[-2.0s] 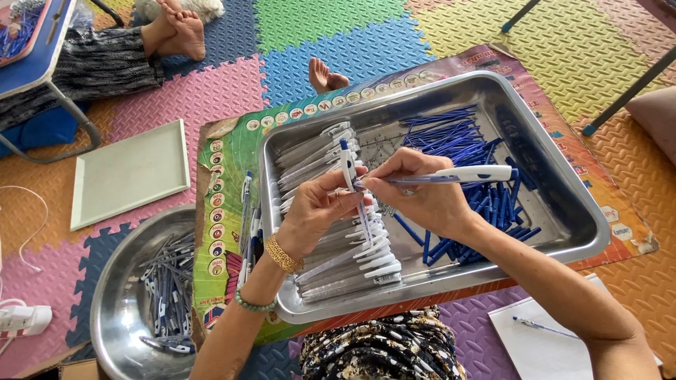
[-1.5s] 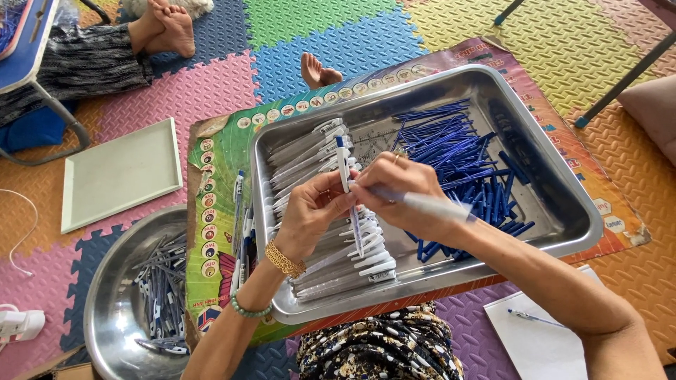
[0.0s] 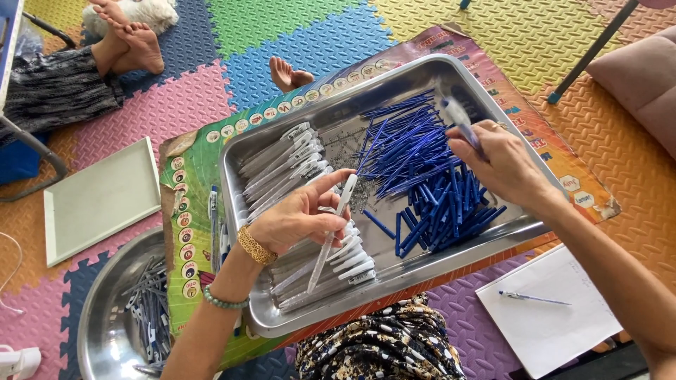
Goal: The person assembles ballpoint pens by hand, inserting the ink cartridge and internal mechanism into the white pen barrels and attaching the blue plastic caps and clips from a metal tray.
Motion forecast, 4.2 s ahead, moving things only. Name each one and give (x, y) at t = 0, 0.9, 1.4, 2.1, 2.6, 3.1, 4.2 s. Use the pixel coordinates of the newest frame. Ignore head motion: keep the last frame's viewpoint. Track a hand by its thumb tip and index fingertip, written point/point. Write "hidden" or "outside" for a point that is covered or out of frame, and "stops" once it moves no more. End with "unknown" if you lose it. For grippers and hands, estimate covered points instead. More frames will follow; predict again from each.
white and blue ballpoint pen: (465, 129) (429, 89) (443, 67) (419, 90) (421, 91) (448, 83) (394, 153)
white pen barrel: (333, 230) (304, 154) (286, 174) hidden hidden hidden hidden
white pen barrel: (214, 227) (214, 227) (214, 227) (217, 227) (219, 227) (180, 202) (315, 192)
left hand: (344, 226)/(351, 171) (322, 161)/(328, 159) (285, 177)/(291, 167) (241, 178)/(242, 160) (217, 222)/(213, 218) (191, 218)/(180, 205) (321, 192)/(330, 166)
right hand: (453, 146)/(449, 136) (411, 97)/(407, 115) (422, 92)/(413, 98) (416, 106)/(419, 95) (409, 110)/(407, 99) (419, 92)/(411, 121) (339, 172)/(341, 164)

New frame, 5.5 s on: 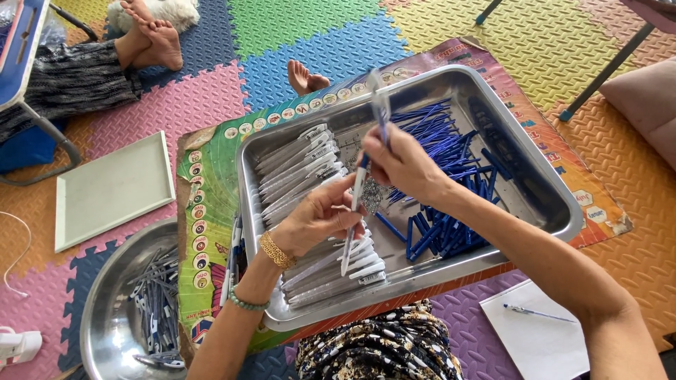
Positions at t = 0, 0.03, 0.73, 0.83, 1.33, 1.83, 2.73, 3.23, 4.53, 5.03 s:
white and blue ballpoint pen: (381, 114) (389, 99) (421, 123) (411, 119) (449, 74) (435, 85) (455, 73) (435, 78) (378, 103) (414, 124)
white pen barrel: (354, 213) (354, 216) (356, 226) (354, 221) (321, 156) (295, 155) hidden hidden hidden hidden
white pen barrel: hidden hidden hidden hidden hidden hidden hidden (230, 213) (351, 169) (344, 176)
left hand: (359, 219)/(364, 176) (360, 222)/(366, 177) (367, 221)/(374, 175) (366, 215)/(374, 173) (331, 158)/(338, 155) (298, 157)/(302, 143) (350, 168)/(352, 150) (233, 253)/(224, 241) (334, 171)/(337, 148) (352, 174)/(354, 156)
right hand: (368, 133)/(367, 151) (372, 126)/(371, 145) (404, 144)/(392, 151) (393, 139)/(386, 148) (426, 92)/(422, 110) (423, 101)/(419, 115) (446, 92)/(451, 105) (425, 98)/(423, 90) (362, 127)/(364, 158) (378, 125)/(366, 150)

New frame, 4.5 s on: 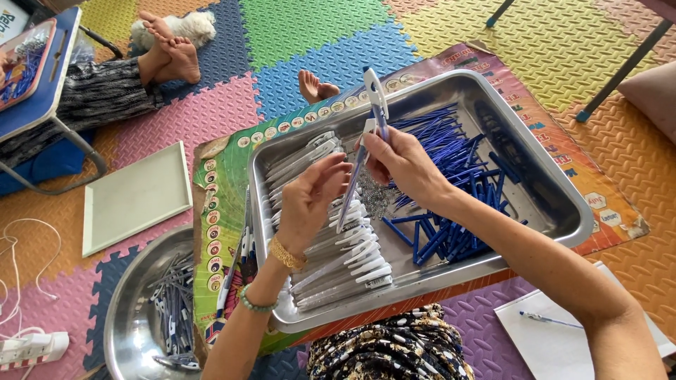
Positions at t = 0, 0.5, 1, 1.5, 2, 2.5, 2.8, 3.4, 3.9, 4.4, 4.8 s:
white and blue ballpoint pen: (379, 110) (415, 130) (411, 135) (395, 174) (397, 180) (388, 111) (490, 47) (426, 103) (458, 68) (461, 70) (461, 74)
white pen barrel: (355, 174) (349, 181) (350, 184) (351, 188) (350, 190) (362, 207) (363, 217) (362, 214) (329, 158) (295, 144) (302, 151)
left hand: (339, 176)/(342, 154) (356, 179)/(359, 162) (359, 185)/(359, 162) (359, 185)/(357, 166) (358, 183)/(358, 167) (373, 206)/(376, 178) (371, 215)/(382, 185) (374, 214)/(379, 184) (347, 161)/(353, 159) (297, 145)/(305, 133) (286, 148)/(297, 136)
right hand: (364, 133)/(367, 163) (380, 131)/(369, 155) (361, 163)/(364, 156) (354, 176)/(358, 171) (355, 177)/(357, 178) (368, 143)/(374, 154) (464, 71)/(452, 88) (415, 126)/(415, 146) (440, 92)/(434, 109) (441, 91)/(433, 108) (451, 94)/(446, 93)

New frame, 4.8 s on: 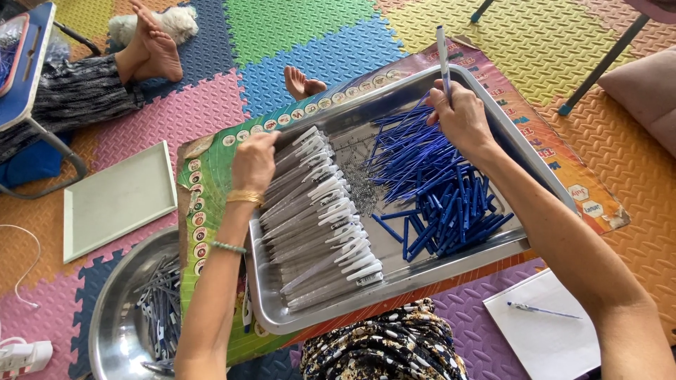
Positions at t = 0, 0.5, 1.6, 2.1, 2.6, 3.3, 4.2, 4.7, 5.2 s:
white and blue ballpoint pen: (445, 70) (429, 74) (421, 78) (407, 89) (401, 96) (415, 102) (403, 130) (403, 107) (454, 42)
white pen barrel: (215, 279) (215, 279) (224, 294) (183, 226) (346, 163) (341, 170) (340, 174) (338, 178) (351, 192)
blue ink refill with plunger: hidden hidden hidden hidden hidden hidden hidden (346, 127) (398, 117)
left hand: (271, 146)/(282, 133) (239, 250)/(224, 235) (234, 286)/(222, 258) (199, 231)/(197, 221) (349, 172)/(350, 156) (355, 173)/(354, 148) (358, 170)/(351, 156) (356, 171)/(352, 157) (366, 188)/(368, 173)
right hand: (434, 89)/(430, 89) (422, 95)/(420, 91) (413, 100)/(408, 112) (401, 110)/(395, 122) (387, 108)/(372, 112) (385, 108)/(375, 130) (353, 155)/(359, 149) (370, 126)/(367, 134) (428, 71)/(419, 88)

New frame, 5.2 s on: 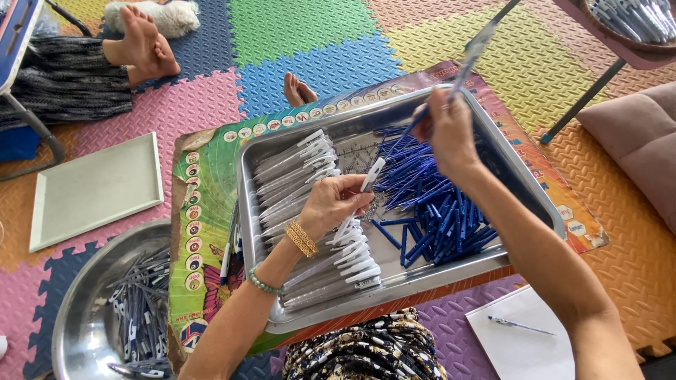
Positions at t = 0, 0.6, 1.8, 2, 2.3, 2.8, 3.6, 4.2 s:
white and blue ballpoint pen: (467, 65) (453, 122) (451, 120) (448, 123) (441, 127) (443, 122) (427, 111) (439, 102)
white pen barrel: (359, 198) (358, 201) (341, 151) (324, 156) (321, 151) (287, 145) (291, 145) hidden
white pen barrel: hidden hidden hidden hidden hidden hidden (231, 245) (214, 256)
left hand: (371, 197)/(373, 182) (372, 202)/(376, 184) (319, 156)/(331, 154) (320, 161)/(327, 162) (311, 159)/(315, 158) (276, 149)/(287, 138) (230, 233)/(219, 211) (222, 252)/(215, 236)
right hand: (439, 90)/(430, 105) (440, 142)/(427, 144) (438, 145)/(438, 147) (440, 142)/(446, 141) (441, 140)/(446, 137) (439, 142)/(440, 140) (436, 126)/(435, 119) (426, 119)/(425, 150)

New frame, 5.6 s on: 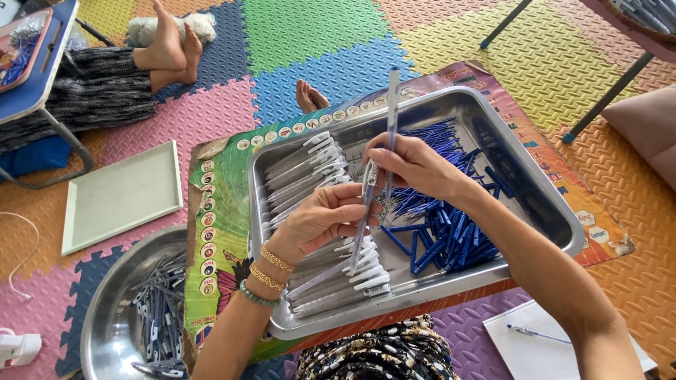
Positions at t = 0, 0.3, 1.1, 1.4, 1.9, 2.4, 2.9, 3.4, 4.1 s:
white and blue ballpoint pen: (391, 129) (428, 142) (416, 157) (389, 226) (393, 126) (470, 158) (432, 137) (457, 128) (443, 143)
white pen barrel: (363, 214) (359, 193) (357, 201) (357, 201) (364, 216) (361, 209) (361, 152) (291, 126) (295, 157)
left hand: (363, 211)/(377, 190) (364, 199)/(365, 170) (368, 198)/(362, 180) (365, 192)/(363, 179) (375, 213)/(380, 195) (373, 214)/(379, 189) (395, 168)/(394, 167) (294, 144)/(291, 118) (283, 159)/(275, 153)
right hand: (373, 153)/(362, 159) (379, 168)/(384, 157) (365, 178)/(371, 172) (362, 208)/(363, 202) (388, 150)/(390, 160) (472, 174)/(472, 170) (406, 152)/(403, 174) (435, 150)/(433, 162) (434, 159)/(440, 169)

